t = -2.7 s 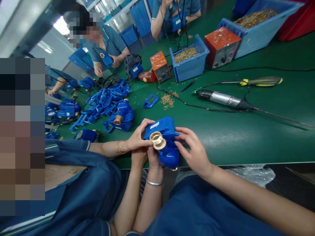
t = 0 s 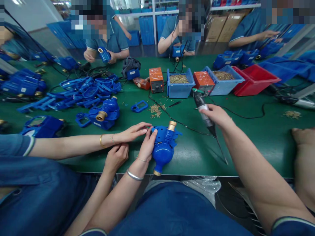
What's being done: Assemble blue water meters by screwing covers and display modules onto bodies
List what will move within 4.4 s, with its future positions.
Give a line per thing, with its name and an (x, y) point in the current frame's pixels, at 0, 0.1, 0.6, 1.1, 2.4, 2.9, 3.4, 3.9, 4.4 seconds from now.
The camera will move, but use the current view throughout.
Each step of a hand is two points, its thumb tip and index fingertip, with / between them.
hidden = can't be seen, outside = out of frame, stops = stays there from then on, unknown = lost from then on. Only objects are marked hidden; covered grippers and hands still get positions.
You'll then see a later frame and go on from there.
black and silver electric screwdriver: (205, 113) (219, 101) (213, 112) (219, 99) (227, 107) (211, 109) (192, 111) (167, 113) (165, 116)
right hand: (199, 110)/(200, 110) (220, 93)/(210, 95) (227, 92)/(207, 90) (251, 71)/(205, 80) (207, 110)/(210, 102) unknown

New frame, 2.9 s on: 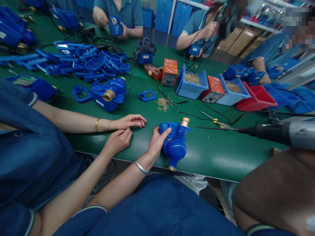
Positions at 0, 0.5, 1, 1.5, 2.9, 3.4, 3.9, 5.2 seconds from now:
black and silver electric screwdriver: (249, 116) (233, 114) (210, 111) (206, 115) hidden (232, 172) (230, 178) (233, 86)

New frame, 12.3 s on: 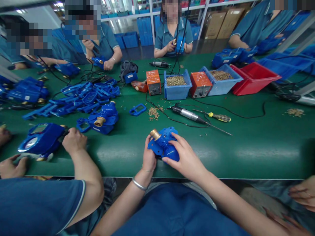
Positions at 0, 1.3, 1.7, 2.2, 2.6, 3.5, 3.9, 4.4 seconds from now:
blue water meter with brass fittings: (165, 145) (181, 142) (183, 142) (186, 145) (183, 142) (201, 142) (202, 141) (196, 140)
left hand: (156, 140)/(153, 134) (175, 136)/(166, 125) (179, 135)/(170, 124) (188, 143)/(177, 126) (190, 139)/(180, 122) (200, 142)/(192, 115) (203, 142)/(196, 117) (195, 140)/(186, 118)
right hand: (165, 157)/(168, 142) (192, 138)/(187, 137) (193, 138)/(188, 135) (192, 139)/(186, 139) (190, 137)/(185, 138) (205, 144)/(208, 129) (207, 144)/(208, 129) unknown

